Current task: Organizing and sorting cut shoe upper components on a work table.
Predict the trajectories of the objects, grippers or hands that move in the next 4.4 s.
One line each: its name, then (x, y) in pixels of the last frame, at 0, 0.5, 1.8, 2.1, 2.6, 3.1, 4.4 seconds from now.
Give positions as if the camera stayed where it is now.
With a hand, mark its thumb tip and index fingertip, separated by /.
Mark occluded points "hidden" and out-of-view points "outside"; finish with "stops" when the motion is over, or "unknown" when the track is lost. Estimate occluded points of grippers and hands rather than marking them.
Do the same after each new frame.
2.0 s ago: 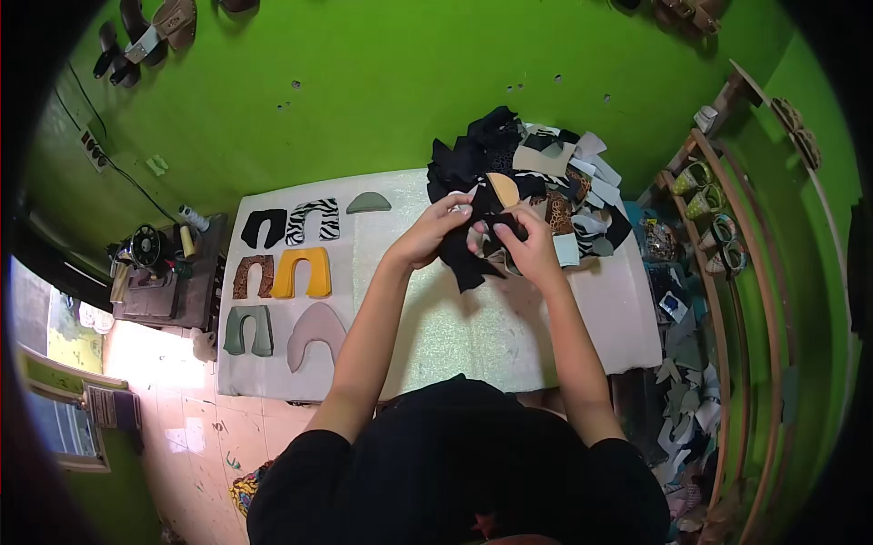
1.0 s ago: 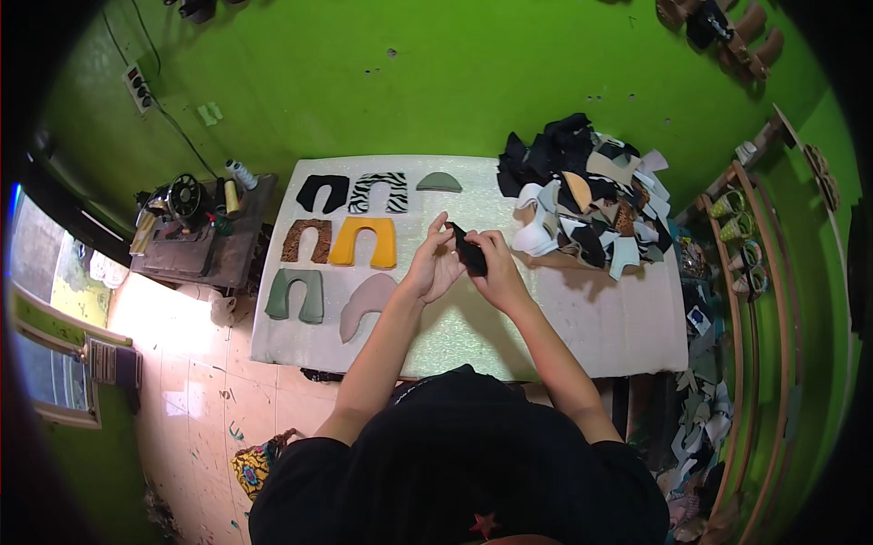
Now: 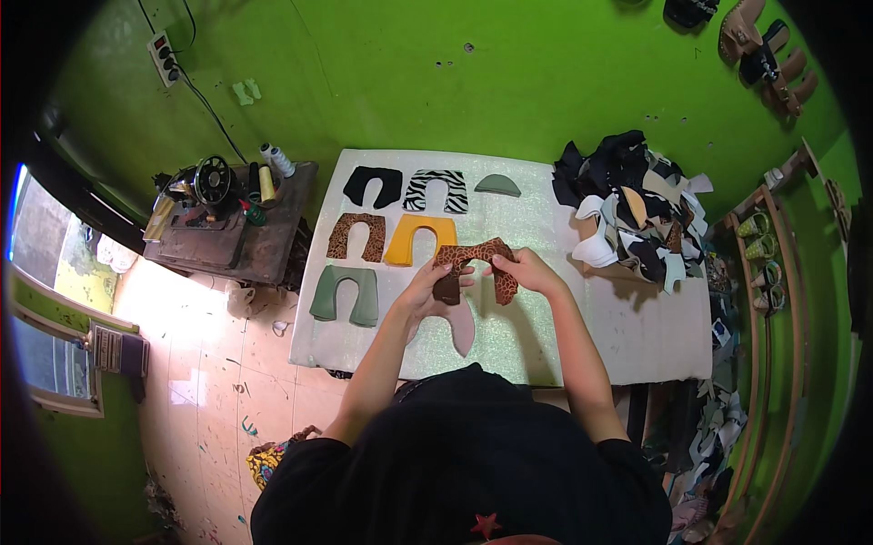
leopard-print shoe upper: (476, 255) (469, 258) (421, 255) (384, 239) (362, 225) stops
left hand: (451, 265)/(460, 257) (444, 257)/(451, 256) (407, 264)/(415, 259) (370, 259)/(377, 255) (345, 235)/(342, 232) (343, 233)/(336, 225) (497, 280)/(498, 263)
right hand: (493, 259)/(487, 267) (490, 270)/(487, 268) (452, 261)/(449, 263) (409, 238)/(413, 237) (382, 228)/(393, 223) (382, 236)/(390, 230) (537, 296)/(536, 291)

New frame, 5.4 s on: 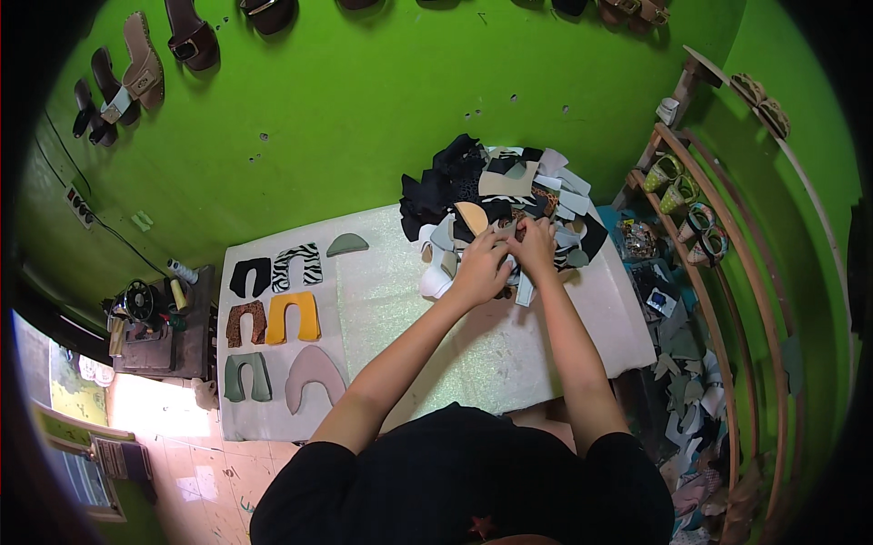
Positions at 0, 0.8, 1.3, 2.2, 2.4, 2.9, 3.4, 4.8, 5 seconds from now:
leopard-print shoe upper: (527, 222) (533, 205) (572, 156) (487, 230) (451, 255) (399, 294) (407, 305) (323, 316) (314, 316)
leopard-print shoe upper: hidden hidden hidden (457, 276) (426, 286) (365, 285) (328, 306) hidden hidden
left hand: (508, 264)/(513, 250) (485, 244)/(479, 235) (494, 246)/(488, 230) (461, 278)/(475, 260) (422, 290)/(431, 267) (370, 286)/(375, 287) (314, 297)/(322, 295) (325, 317)/(324, 295) (315, 311)/(313, 295)
right hand: (510, 241)/(522, 228) (541, 198)/(548, 202) (591, 151)/(591, 156) (521, 210)/(511, 205) (499, 225)/(491, 223) (400, 275)/(400, 273) (398, 286)/(392, 258) (343, 297)/(356, 290) (343, 315)/(352, 303)

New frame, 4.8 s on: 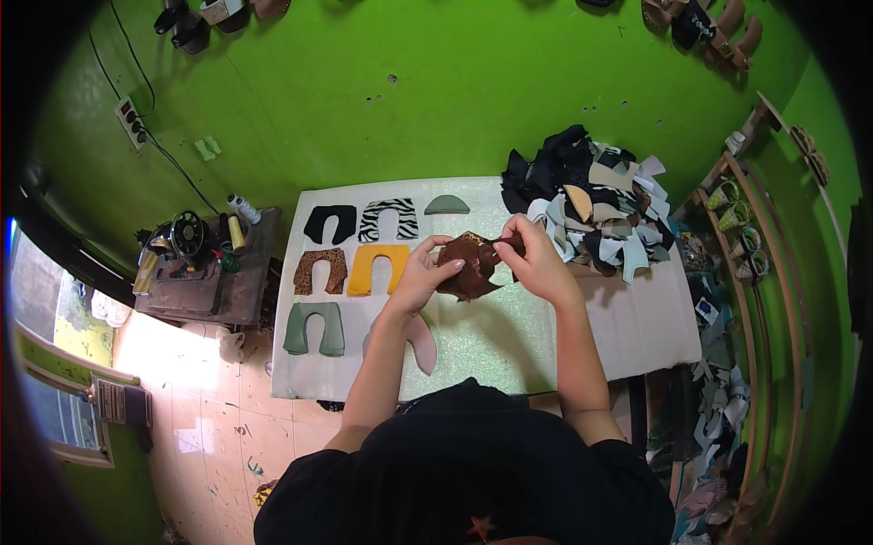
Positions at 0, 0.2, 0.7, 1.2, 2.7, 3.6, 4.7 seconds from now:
leopard-print shoe upper: (469, 262) (460, 261) (461, 257) (455, 271) (469, 274) (456, 287) (382, 282)
left hand: (463, 265)/(457, 243) (451, 258)/(445, 242) (450, 259)/(443, 245) (445, 261)/(456, 257) (447, 271)/(464, 271) (447, 293)/(451, 284) (366, 288)/(365, 274)
right hand: (497, 245)/(507, 241) (495, 263)/(504, 253) (516, 247)/(524, 237) (492, 263)/(494, 254) (497, 257)/(504, 255) (458, 304)/(467, 285) (407, 286)/(404, 278)

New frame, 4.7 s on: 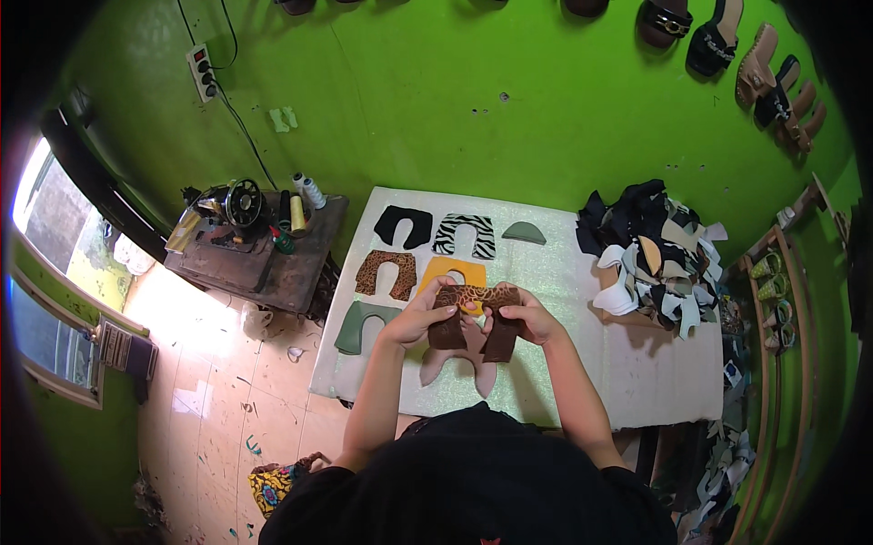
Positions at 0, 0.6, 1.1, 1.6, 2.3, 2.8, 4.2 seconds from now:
leopard-print shoe upper: (473, 301) (432, 297) (391, 259) (389, 264) (392, 259) (398, 267) (388, 261)
left hand: (456, 305)/(455, 290) (418, 323)/(425, 305) (369, 269)/(374, 267) (366, 271)/(362, 267) (378, 280)/(367, 260) (391, 268)/(395, 257) (376, 290)/(380, 267)
right hand: (500, 310)/(496, 302) (453, 293)/(445, 289) (409, 265)/(416, 266) (411, 272)/(422, 264) (405, 281)/(411, 272) (415, 266)/(413, 257) (409, 279)/(405, 265)

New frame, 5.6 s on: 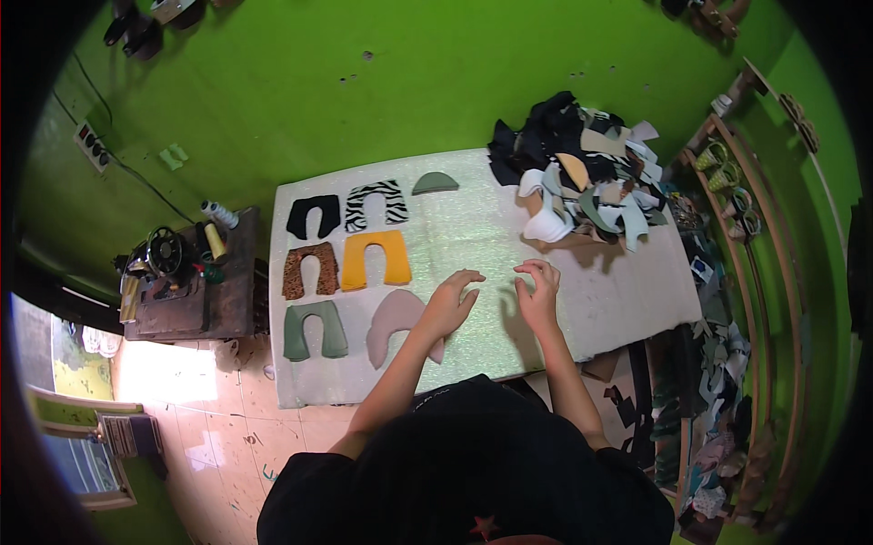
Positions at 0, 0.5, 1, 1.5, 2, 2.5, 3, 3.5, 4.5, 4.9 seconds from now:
leopard-print shoe upper: hidden hidden (624, 189) (625, 179) (641, 171) (612, 171) (599, 203) (594, 203) (609, 199) (591, 216)
leopard-print shoe upper: hidden hidden (636, 162) (636, 162) (634, 162) (633, 161) (622, 167) (641, 181) (647, 202) (618, 207)
left hand: (477, 293)/(482, 279) (550, 256)/(553, 240) (611, 226)/(614, 210) (603, 208)/(604, 183) (636, 191)/(627, 168) (626, 179)/(613, 163) (610, 171)/(606, 177) (603, 173)/(601, 177) (617, 176)/(604, 176) (604, 195)/(596, 198)
right hand: (519, 283)/(519, 272) (602, 258)/(605, 248) (630, 192)/(637, 185) (618, 186)/(630, 176) (651, 167)/(656, 151) (634, 158)/(636, 151) (622, 165)/(627, 167) (647, 168)/(639, 169) (639, 208)/(645, 197) (625, 198)/(628, 189)

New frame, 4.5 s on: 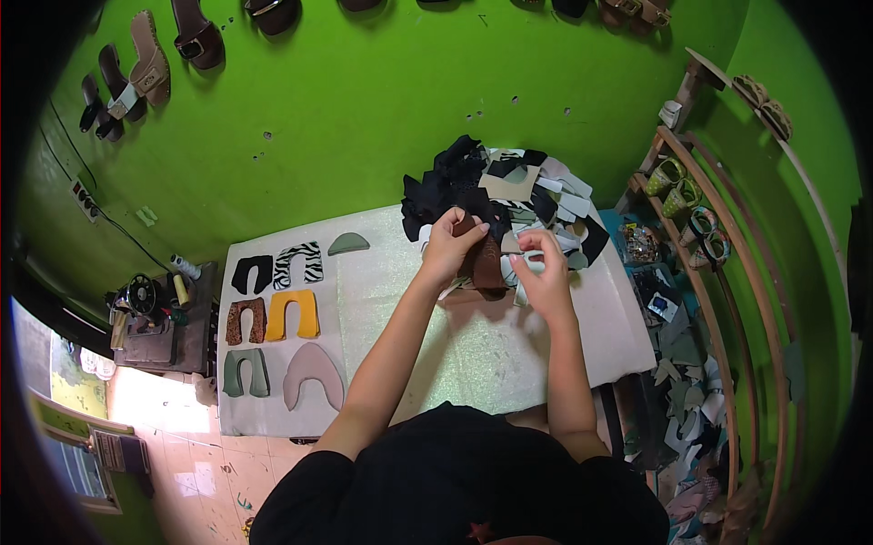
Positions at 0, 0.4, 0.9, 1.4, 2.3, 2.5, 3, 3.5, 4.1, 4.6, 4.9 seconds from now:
leopard-print shoe upper: (482, 252) (454, 274) (388, 283) (368, 295) (373, 316) (376, 315) (323, 318) (286, 332) (265, 335) (272, 313) (279, 307)
leopard-print shoe upper: (521, 251) (486, 261) (458, 299) (445, 293) (410, 287) (398, 297) (324, 312) (293, 352) (266, 353) (271, 316) (278, 309)
left hand: (488, 224)/(472, 227) (466, 249)/(457, 254) (393, 262)/(391, 259) (365, 272)/(373, 274) (368, 297)/(386, 284) (374, 303)/(381, 286) (322, 306)/(328, 302) (267, 334)/(277, 331) (234, 334)/(248, 332) (249, 317)/(254, 314) (258, 309)/(263, 307)
right hand: (513, 259)/(524, 245) (498, 249)/(502, 237) (471, 274)/(469, 279) (457, 261)/(427, 265) (396, 266)/(382, 257) (401, 270)/(383, 268) (402, 291)/(395, 298) (313, 330)/(306, 321) (281, 343)/(285, 343) (297, 315)/(295, 308) (299, 300)/(303, 296)

